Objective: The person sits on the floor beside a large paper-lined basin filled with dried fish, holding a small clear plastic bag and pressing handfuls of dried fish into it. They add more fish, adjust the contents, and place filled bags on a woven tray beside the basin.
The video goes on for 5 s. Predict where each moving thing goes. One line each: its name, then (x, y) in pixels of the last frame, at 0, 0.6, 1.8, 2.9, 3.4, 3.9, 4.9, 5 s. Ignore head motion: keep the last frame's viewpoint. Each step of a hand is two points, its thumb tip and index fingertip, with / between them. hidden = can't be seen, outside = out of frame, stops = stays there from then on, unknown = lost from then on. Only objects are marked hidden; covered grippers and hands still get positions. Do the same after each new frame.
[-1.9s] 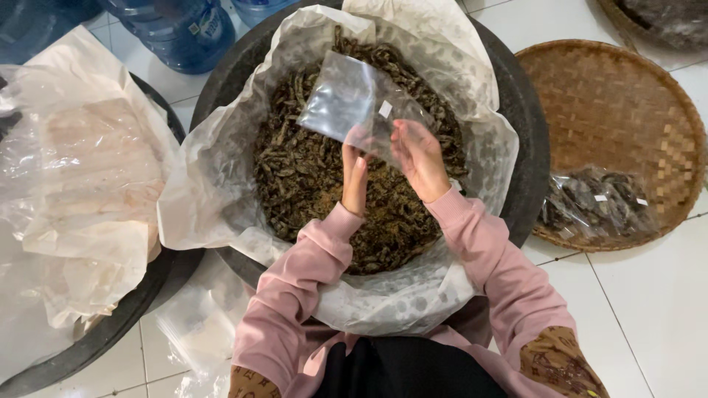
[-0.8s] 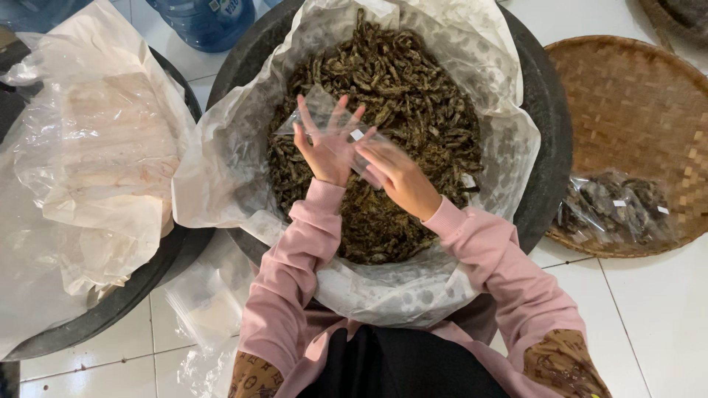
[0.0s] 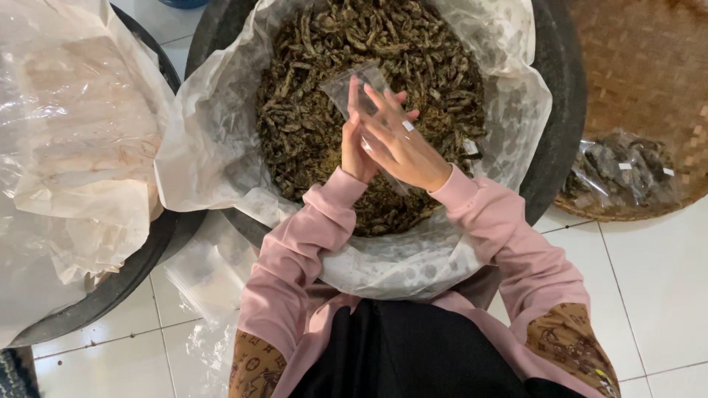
small clear plastic bag with white label: (378, 119) (336, 105) (354, 112) (151, 4) outside (183, 39) (283, 248) (294, 270)
large paper-lined black basin of dried fish: (382, 106) (382, 106) (382, 106) (379, 96) (392, 84) (399, 66) (411, 94) (409, 100)
left hand: (356, 115)/(354, 76) (295, 84)/(308, 86) (306, 89)/(326, 83) outside outside outside (221, 250)/(241, 211) (244, 275)/(260, 235)
right hand: (366, 148)/(355, 112) (422, 136)/(413, 136) (414, 139)/(411, 113) (411, 308)/(387, 282) (453, 306)/(435, 276) (522, 224)/(501, 217) (644, 75)/(595, 81) (637, 53)/(593, 60)

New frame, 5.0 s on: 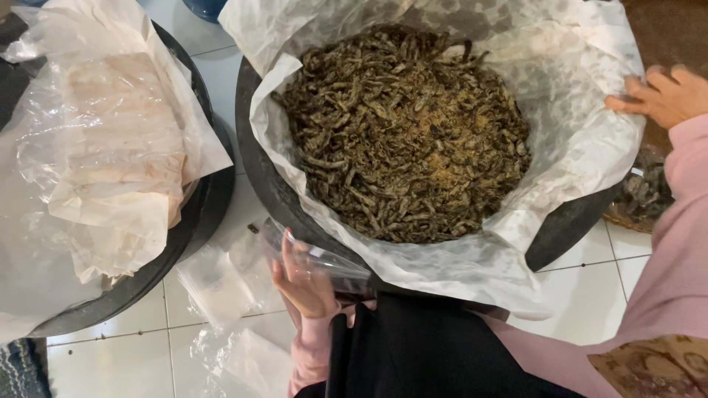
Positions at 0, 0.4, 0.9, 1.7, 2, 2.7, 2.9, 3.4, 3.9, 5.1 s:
small clear plastic bag with white label: (315, 263) (337, 309) (278, 239) (388, 138) (389, 129) (397, 123) (390, 121) (387, 114) (378, 110) (386, 119)
large paper-lined black basin of dried fish: (423, 124) (419, 133) (424, 141) stops
small dried fish: hidden hidden hidden hidden (427, 199) (405, 128) (390, 122) (382, 116) (373, 112) hidden
left hand: (274, 263)/(287, 231) (304, 300)/(327, 271) (178, 245)/(253, 142) (349, 108)/(403, 114) (343, 104)/(373, 102) (358, 99)/(380, 95) (359, 98)/(381, 90) (367, 93)/(350, 80) (334, 91)/(356, 81) (342, 94)/(358, 87)
right hand: (629, 90)/(590, 93) (609, 63)/(575, 65) (433, 155)/(418, 154) (407, 206)/(400, 197) (431, 206)/(423, 193) (415, 161)/(396, 134) (410, 163)/(388, 141) (409, 150)/(413, 137) (451, 169)/(452, 159) (429, 144)/(435, 143)

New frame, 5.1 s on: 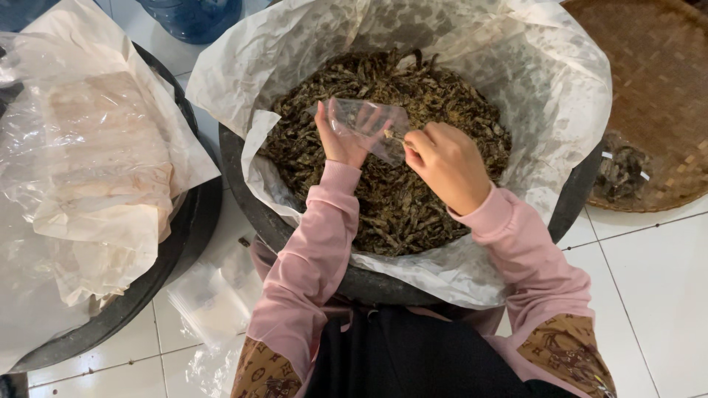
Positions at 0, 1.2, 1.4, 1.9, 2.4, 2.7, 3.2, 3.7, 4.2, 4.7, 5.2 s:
small clear plastic bag with white label: (365, 127) (355, 128) (360, 130) (360, 127) (374, 129) (389, 139) (367, 137) (352, 131) (372, 146) (389, 142) (376, 132)
small dried fish: hidden hidden hidden (412, 130) (378, 129) hidden hidden hidden hidden hidden hidden
small dried fish: hidden hidden hidden hidden hidden hidden hidden hidden (410, 204) (393, 144) hidden
left hand: (319, 106)/(335, 98) (310, 105)/(325, 101) (313, 106)/(328, 101) (314, 105)/(326, 101) (337, 105)/(367, 103) (360, 113)/(380, 107) (321, 124)/(338, 122) (308, 117)/(328, 113) (333, 122)/(351, 122) (349, 120)/(369, 121) (337, 110)/(355, 103)
right hand: (409, 146)/(415, 144) (395, 180)/(392, 168) (390, 187)/(387, 167) (426, 131)/(431, 124) (389, 139)/(393, 127) (383, 150)/(370, 130) (427, 171)/(419, 170) (402, 210)/(393, 205) (415, 215)/(401, 197) (403, 162)/(405, 141) (392, 151)/(395, 144)

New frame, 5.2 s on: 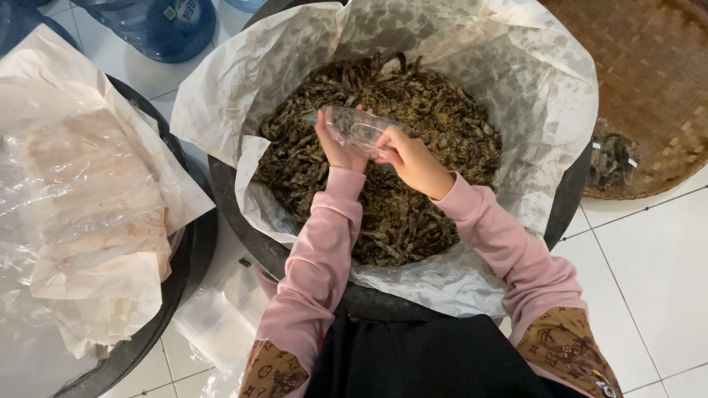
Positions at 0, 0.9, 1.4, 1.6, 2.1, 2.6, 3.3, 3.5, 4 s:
small clear plastic bag with white label: (361, 133) (360, 128) (394, 149) (386, 143) (378, 141) (372, 128) (376, 135) (392, 147) (407, 200)
small dried fish: hidden hidden hidden hidden hidden (431, 166) (385, 137) hidden hidden
left hand: (318, 112)/(337, 102) (317, 118)/(335, 115) (358, 133)/(375, 132) (344, 131)/(362, 130) (336, 129)/(354, 129) (323, 120)/(347, 115) (332, 117)/(358, 108) (358, 128)/(384, 128) (371, 179)/(392, 177)
right hand: (379, 152)/(381, 144) (422, 180)/(417, 169) (401, 215)/(394, 207) (390, 221)/(393, 218) (395, 234)/(402, 230) (458, 168)/(453, 154) (402, 145)/(403, 127) (414, 154)/(409, 132) (431, 214)/(420, 194)

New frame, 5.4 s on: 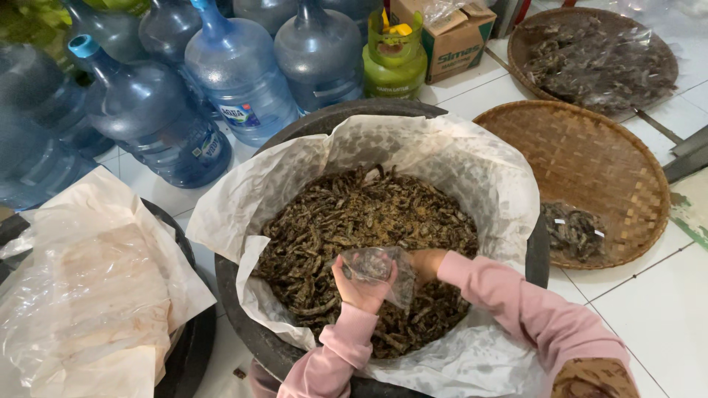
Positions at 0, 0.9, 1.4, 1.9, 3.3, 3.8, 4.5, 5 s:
small clear plastic bag with white label: (378, 272) (373, 268) (366, 266) (364, 262) (362, 244) (361, 245) (340, 249) (376, 270)
left hand: (339, 258)/(358, 255) (334, 255)/(353, 253) (331, 256)/(352, 250) (327, 254)/(348, 247) (323, 241)/(357, 227) (332, 242)/(361, 230) (305, 244)/(331, 228) (337, 255)/(372, 245)
right hand: (418, 289)/(409, 272) (399, 317)/(370, 289) (384, 305)/(373, 299) (383, 265)/(378, 265) (390, 259)/(384, 241) (368, 238)/(367, 230) (354, 268)/(353, 255) (419, 274)/(413, 274)

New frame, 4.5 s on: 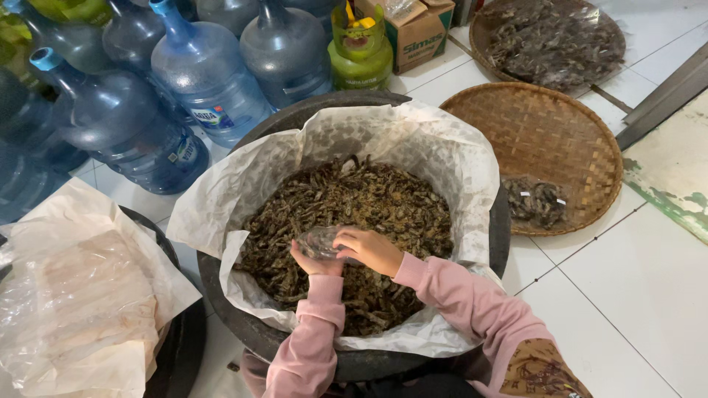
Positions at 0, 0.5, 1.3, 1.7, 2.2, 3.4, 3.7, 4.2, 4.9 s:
small clear plastic bag with white label: (325, 243) (361, 260) (377, 287) (360, 282) (357, 279) (346, 267) (342, 261) (332, 254) (334, 249)
small dried fish: hidden hidden hidden hidden (429, 260) (385, 251) (354, 263) (328, 257) hidden
left hand: (292, 241)/(315, 224) (323, 249)/(356, 237) (333, 266)/(365, 257) (317, 270)/(353, 253) (313, 270)/(342, 256) (300, 266)/(326, 248) (294, 258)/(322, 239) (288, 253)/(313, 229) (290, 244)/(311, 218)
right hand: (339, 259)/(337, 247) (398, 258)/(393, 258) (440, 271)/(419, 251) (447, 281)/(427, 258) (443, 271)/(435, 272) (408, 246)/(417, 231) (369, 273)/(370, 256) (350, 276)/(357, 261) (356, 259)/(349, 248)

